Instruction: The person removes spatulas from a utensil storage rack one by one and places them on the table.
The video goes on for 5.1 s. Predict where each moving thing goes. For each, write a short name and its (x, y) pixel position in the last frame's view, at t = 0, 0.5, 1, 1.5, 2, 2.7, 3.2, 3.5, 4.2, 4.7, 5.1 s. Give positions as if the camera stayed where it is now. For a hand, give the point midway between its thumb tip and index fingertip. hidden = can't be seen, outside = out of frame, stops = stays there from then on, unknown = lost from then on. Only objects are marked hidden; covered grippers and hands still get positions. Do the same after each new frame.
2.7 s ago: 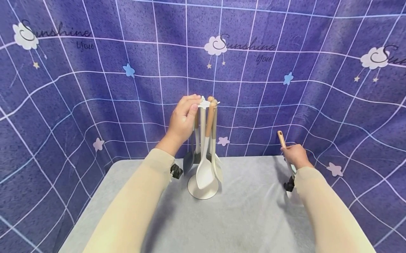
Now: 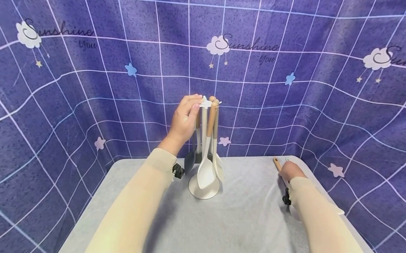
white slanted spatula with wooden handle: (284, 180) hidden hidden hidden hidden hidden hidden hidden hidden hidden (294, 193)
right hand: (277, 175) (273, 161) (241, 129) (225, 107) (213, 97) (211, 98) (210, 98) (210, 98) (209, 101) stops

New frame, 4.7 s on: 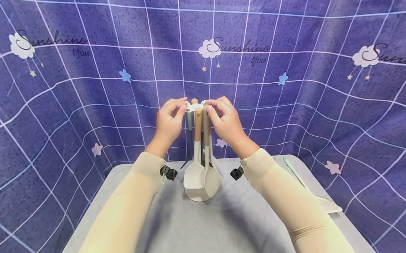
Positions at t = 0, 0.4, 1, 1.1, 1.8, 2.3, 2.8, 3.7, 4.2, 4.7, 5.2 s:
white square spatula with wooden handle: (197, 153) (197, 153) (197, 153) (197, 153) (197, 153) (197, 153) (195, 156) (200, 159) stops
right hand: (203, 105) (203, 106) (205, 107) (204, 106) (202, 129) (197, 137) (194, 136) (196, 136) (195, 136) (195, 137) (198, 136)

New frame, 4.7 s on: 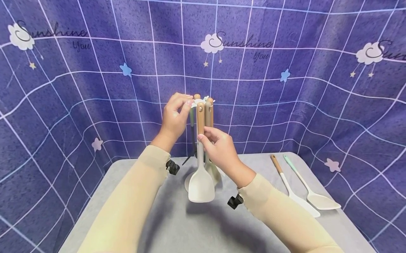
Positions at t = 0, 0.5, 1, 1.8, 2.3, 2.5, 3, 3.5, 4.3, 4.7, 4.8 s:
white square spatula with wooden handle: (201, 153) (204, 153) (223, 141) (251, 137) (259, 153) (261, 158) (263, 171) (261, 177) stops
right hand: (196, 132) (199, 131) (219, 117) (248, 114) (255, 131) (256, 136) (256, 151) (253, 162) (252, 167) stops

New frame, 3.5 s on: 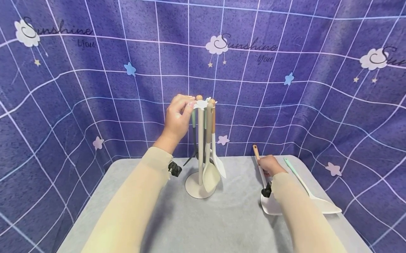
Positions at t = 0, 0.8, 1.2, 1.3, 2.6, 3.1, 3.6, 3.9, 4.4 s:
white square spatula with wooden handle: (264, 180) (263, 180) (262, 181) (262, 181) (269, 208) stops
right hand: (254, 164) (253, 170) (254, 172) (253, 172) (247, 162) (218, 121) (208, 95) (204, 99) (205, 101)

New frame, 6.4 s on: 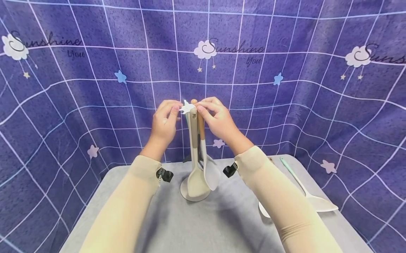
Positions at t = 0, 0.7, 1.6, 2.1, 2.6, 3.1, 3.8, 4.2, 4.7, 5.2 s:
beige spatula with taupe handle: (195, 154) (195, 154) (195, 154) (195, 154) (189, 155) (191, 155) (189, 156) (189, 157) (188, 160) (197, 154)
right hand: (192, 107) (192, 108) (198, 120) (190, 134) (187, 136) (186, 136) (187, 135) (187, 136) (186, 139) (197, 130)

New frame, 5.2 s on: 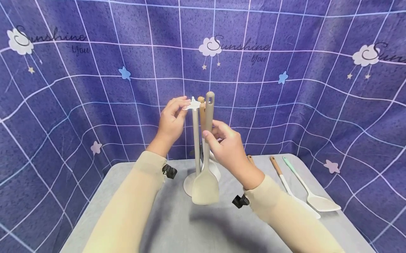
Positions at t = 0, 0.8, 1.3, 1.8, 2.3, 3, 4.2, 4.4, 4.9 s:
beige spatula with taupe handle: (206, 150) (237, 141) (240, 156) (238, 172) (240, 183) (239, 187) stops
right hand: (202, 127) (231, 114) (233, 131) (229, 150) (229, 162) (231, 172) (217, 140) (209, 120) (201, 97)

